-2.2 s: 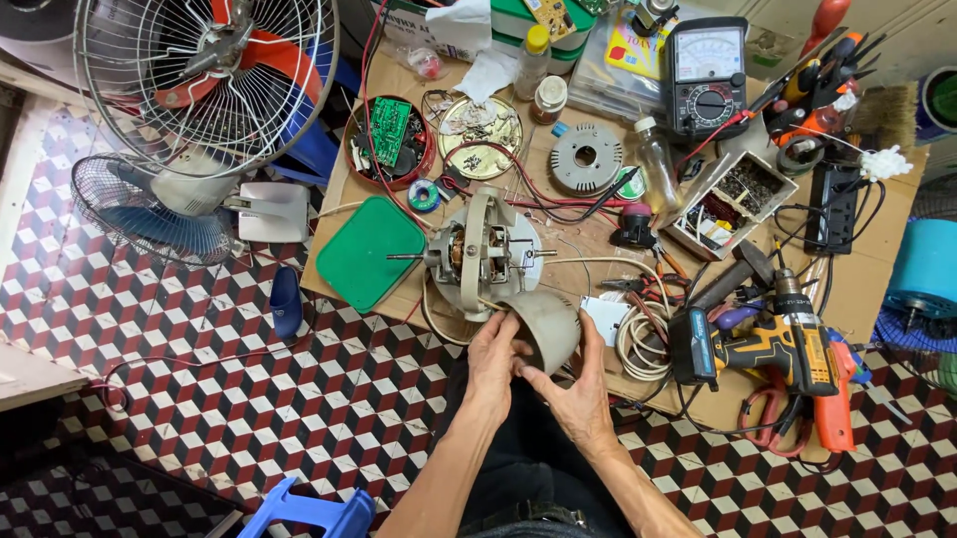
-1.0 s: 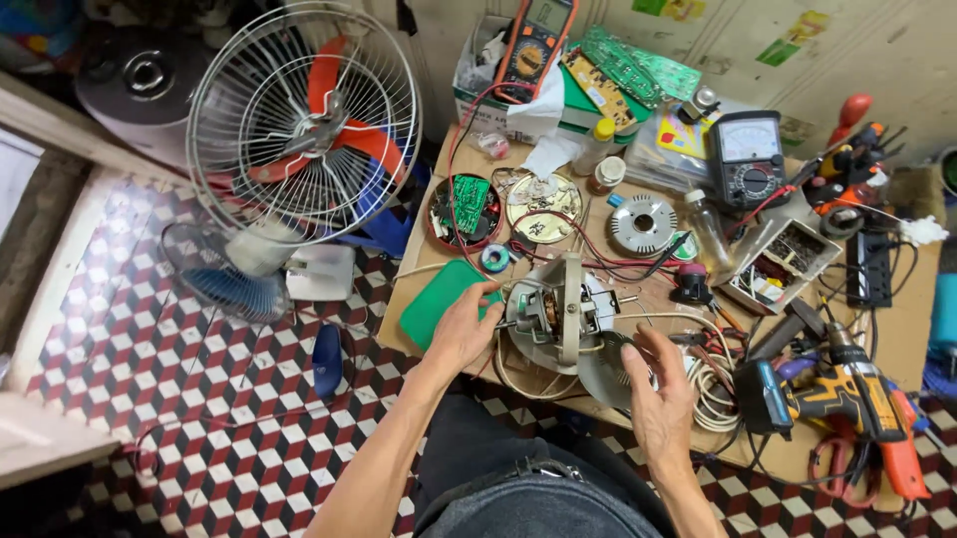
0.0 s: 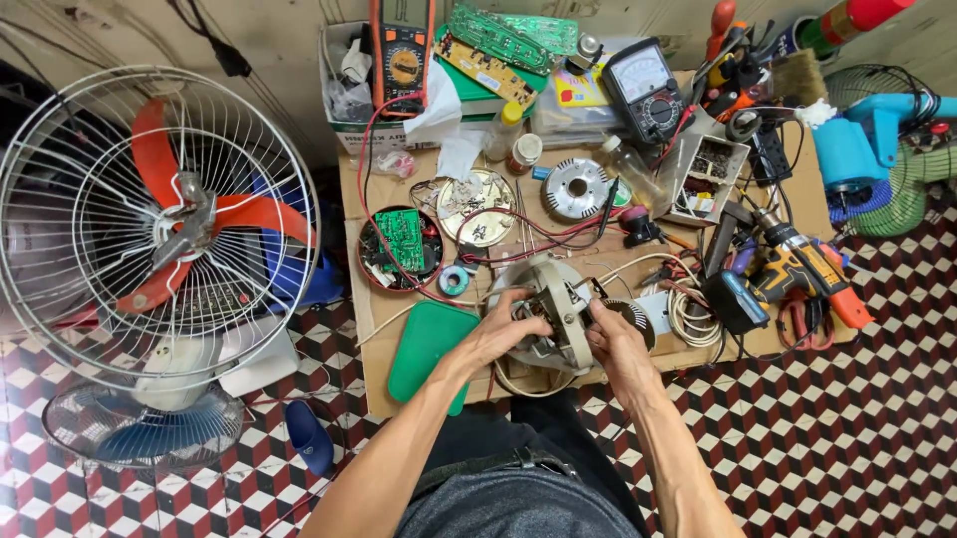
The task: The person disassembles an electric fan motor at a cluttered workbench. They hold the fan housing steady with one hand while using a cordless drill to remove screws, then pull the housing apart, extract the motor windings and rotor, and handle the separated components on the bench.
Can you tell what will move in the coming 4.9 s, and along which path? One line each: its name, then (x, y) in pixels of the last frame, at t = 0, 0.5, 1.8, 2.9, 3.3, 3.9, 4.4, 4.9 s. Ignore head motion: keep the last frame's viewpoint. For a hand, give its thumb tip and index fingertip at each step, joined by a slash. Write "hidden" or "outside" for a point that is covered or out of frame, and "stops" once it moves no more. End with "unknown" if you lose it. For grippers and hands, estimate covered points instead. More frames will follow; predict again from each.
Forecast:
beige fan housing with base: (556, 311) (550, 309) (562, 308) (571, 303) (572, 303) (578, 310) (558, 297) (558, 297)
stator with copper windings: (544, 311) (548, 306) (555, 308) (559, 312) (557, 315) (540, 330) (539, 346) (543, 349)
metal rotor with shaft: hidden hidden hidden hidden hidden (544, 327) (540, 343) (548, 350)
metal motor end bracket: (523, 314) hidden (528, 326) (532, 327) (533, 332) (522, 350) (521, 368) (522, 360)
left hand: (547, 332)/(527, 293) (547, 315)/(544, 295) (562, 343)/(541, 289) (585, 349)/(545, 293) (574, 349)/(545, 298) (561, 366)/(519, 310) (558, 384)/(511, 326) (546, 392)/(520, 323)
right hand: (597, 305)/(591, 320) (590, 315)/(586, 302) (601, 319)/(594, 309) (605, 313)/(601, 310) (607, 306)/(599, 304) (608, 297)/(596, 304) (539, 386)/(575, 336) (528, 381)/(563, 317)

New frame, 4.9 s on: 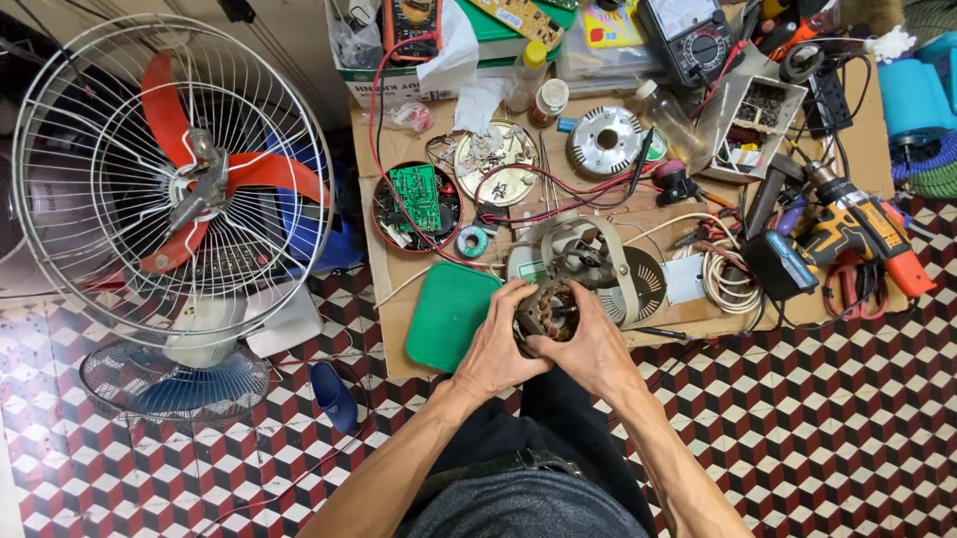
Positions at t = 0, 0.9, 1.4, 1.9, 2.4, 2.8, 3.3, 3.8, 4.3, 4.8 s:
stator with copper windings: (550, 311) (565, 314) (595, 303) (618, 302) (672, 299) (688, 290) (692, 287) (680, 283) (675, 285) (634, 285)
metal rotor with shaft: (556, 312) hidden hidden hidden (645, 285) (663, 277) (666, 275) (655, 270) (650, 277) (659, 299)
metal motor end bracket: (528, 321) (530, 317) (555, 299) (572, 291) (640, 285) (665, 278) (667, 276) (654, 268) (642, 273) (597, 270)
left hand: (551, 355)/(528, 282) (553, 355)/(538, 280) (554, 343)/(557, 264) (570, 335)/(582, 261) (583, 289)/(576, 260) (654, 270)/(646, 248) (653, 271)/(639, 241) (639, 258)/(584, 202) (628, 261)/(602, 224) (575, 253)/(574, 240)
right hand: (533, 343)/(574, 280) (548, 351)/(590, 286) (574, 341)/(616, 292) (592, 338)/(639, 285) (687, 315)/(665, 300) (706, 301)/(678, 289) (707, 295)/(681, 283) (690, 289)/(664, 285) (678, 289)/(650, 285) (608, 299)/(639, 274)

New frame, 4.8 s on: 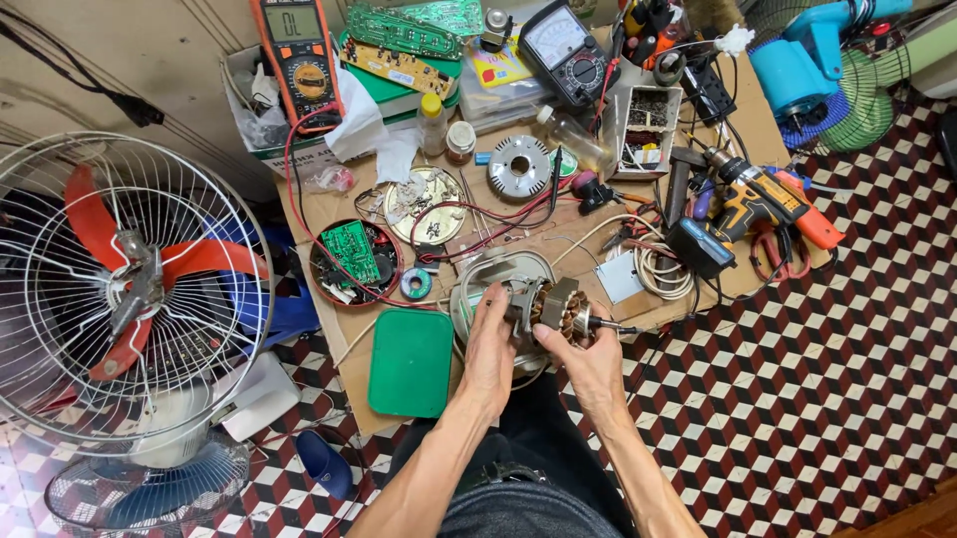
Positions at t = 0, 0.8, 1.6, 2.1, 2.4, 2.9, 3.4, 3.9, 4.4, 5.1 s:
stator with copper windings: (562, 312) (546, 319) (535, 320) (529, 321) (530, 319) (513, 322) (523, 318) (509, 320) (510, 321) (501, 329)
metal rotor with shaft: (588, 321) (572, 325) (561, 326) (555, 327) (557, 326) (544, 332) (559, 325) (546, 327) (553, 325) (626, 302)
metal motor end bracket: (526, 306) (515, 324) (503, 327) (501, 324) (503, 320) (492, 320) (499, 319) (489, 318) (488, 319) (497, 334)
left hand: (499, 296)/(502, 281) (491, 314)/(509, 295) (486, 329)/(501, 305) (487, 328)/(499, 302) (484, 319)/(501, 307) (511, 332)/(482, 315) (541, 325)/(495, 300) (513, 316)/(484, 304) (506, 312)/(479, 301) (470, 315)/(474, 301)
right hand: (540, 332)/(566, 300) (538, 341)/(569, 302) (528, 349)/(557, 301) (516, 351)/(555, 300) (515, 351)/(559, 299) (534, 358)/(554, 313) (552, 350)/(561, 312) (541, 354)/(556, 312) (546, 351)/(566, 316) (655, 301)/(635, 292)

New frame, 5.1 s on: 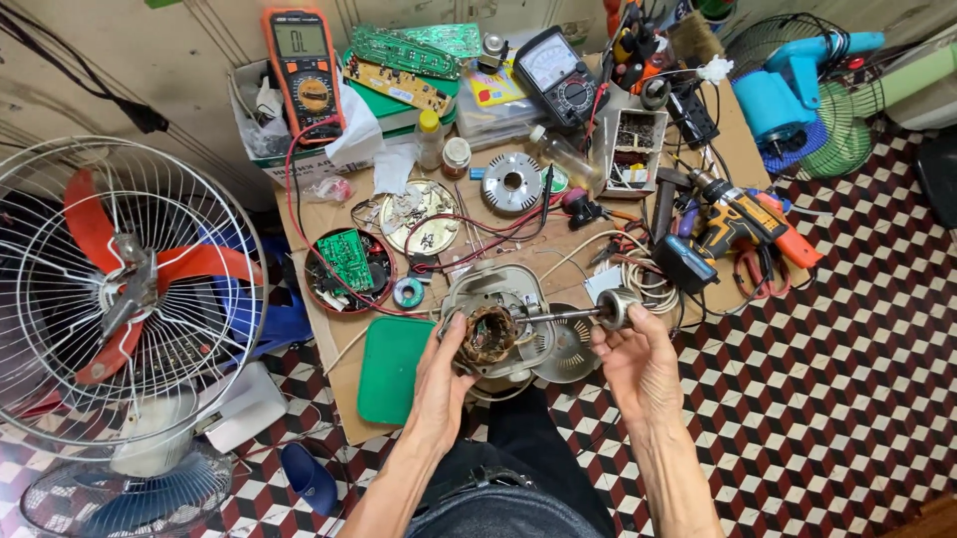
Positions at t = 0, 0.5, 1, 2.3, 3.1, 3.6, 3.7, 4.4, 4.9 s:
stator with copper windings: (487, 336) (480, 339) (477, 337) (472, 358) (489, 375) (475, 357) (479, 359) (486, 365) (484, 366)
metal rotor with shaft: (609, 311) (600, 311) (632, 277) (540, 225) stops
metal motor end bracket: (483, 341) (477, 342) (470, 338) (467, 359) (480, 373) (468, 359) (471, 361) stops
thin metal tweezers: hidden hidden hidden (460, 214) (455, 218) (550, 260) (550, 271) (553, 318) (530, 332)
left hand: (456, 321)/(462, 309) (445, 326)/(462, 312) (445, 321)/(468, 314) (434, 362)/(449, 343) (441, 377)/(457, 361) (437, 363)/(450, 342) (442, 362)/(456, 342) stops
right hand: (636, 310)/(618, 301) (626, 308)/(613, 300) (658, 276)/(635, 282) (471, 201)/(472, 195) (443, 199)/(445, 190) (553, 264)/(555, 253) (552, 276)/(551, 265) (543, 340)/(536, 325) (516, 352)/(509, 339)

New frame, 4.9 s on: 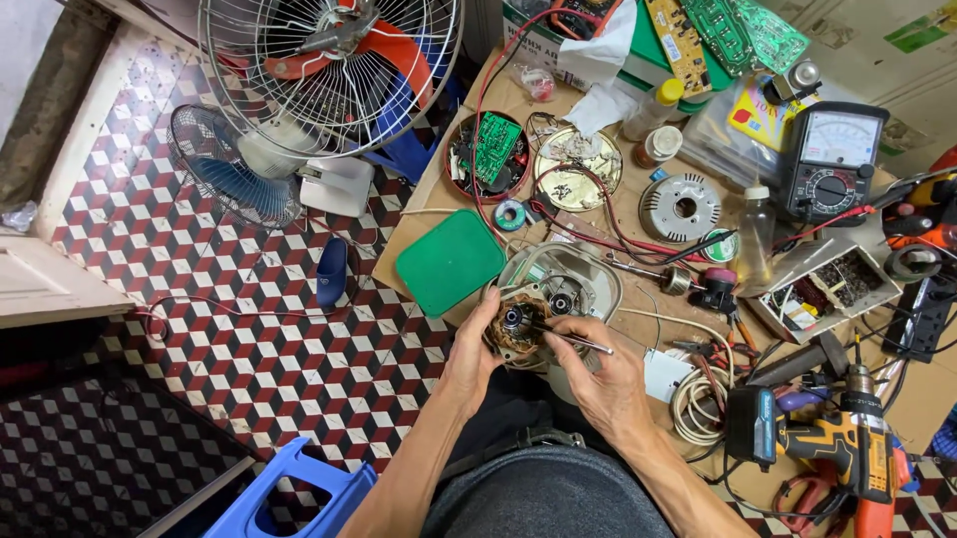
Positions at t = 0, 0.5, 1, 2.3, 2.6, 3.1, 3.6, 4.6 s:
thin metal tweezers: (579, 341) (578, 338) (574, 345) (690, 288) (692, 293) (723, 381) (783, 431) (647, 343)
right hand: (552, 341)/(558, 328) (549, 339)/(556, 323) (549, 343)/(553, 330) (667, 287)/(677, 283) (670, 289)/(680, 288) (707, 376)/(715, 376) (755, 411)/(761, 411) (637, 345)/(641, 377)

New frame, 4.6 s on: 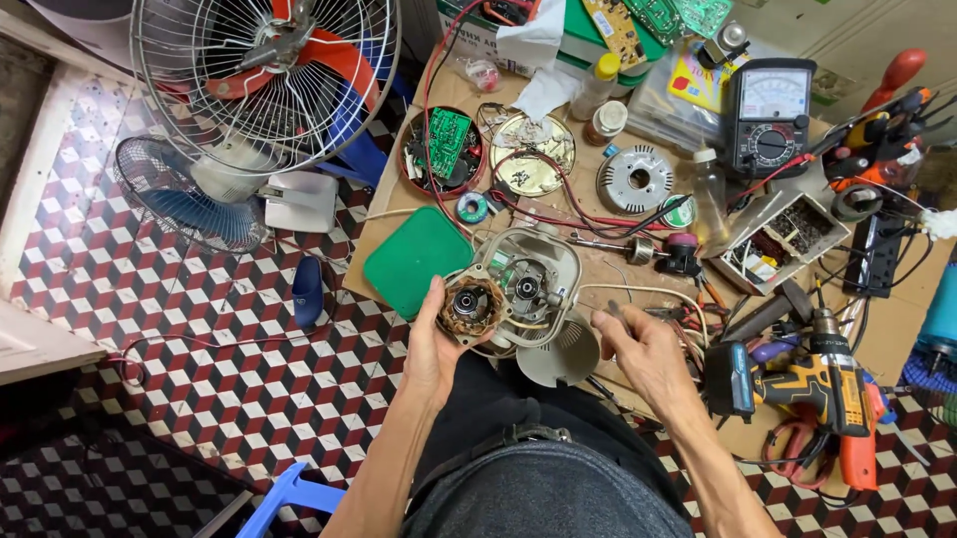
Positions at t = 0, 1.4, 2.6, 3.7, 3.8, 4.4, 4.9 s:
stator with copper windings: (471, 306) (518, 301) (552, 295) (567, 290) (571, 285) (599, 277) (552, 278)
metal motor end bracket: (467, 302) (492, 308) (506, 308) (523, 310) (515, 304) (528, 295) (536, 296)
thin metal tweezers: (613, 314) hidden (588, 306) (574, 367) (573, 373) (602, 351) hidden
left hand: (435, 281)/(470, 278) (458, 300)/(488, 282) (474, 305)/(489, 283) (516, 332)/(512, 314) (503, 323)/(497, 302) (504, 293)/(500, 267) (556, 329)/(544, 230)
right hand: (603, 316)/(612, 347) (502, 339)/(539, 279) (564, 318)/(573, 340) (582, 315)/(587, 320) (586, 311)/(570, 304) (631, 296)/(594, 272) (592, 281)/(566, 276)

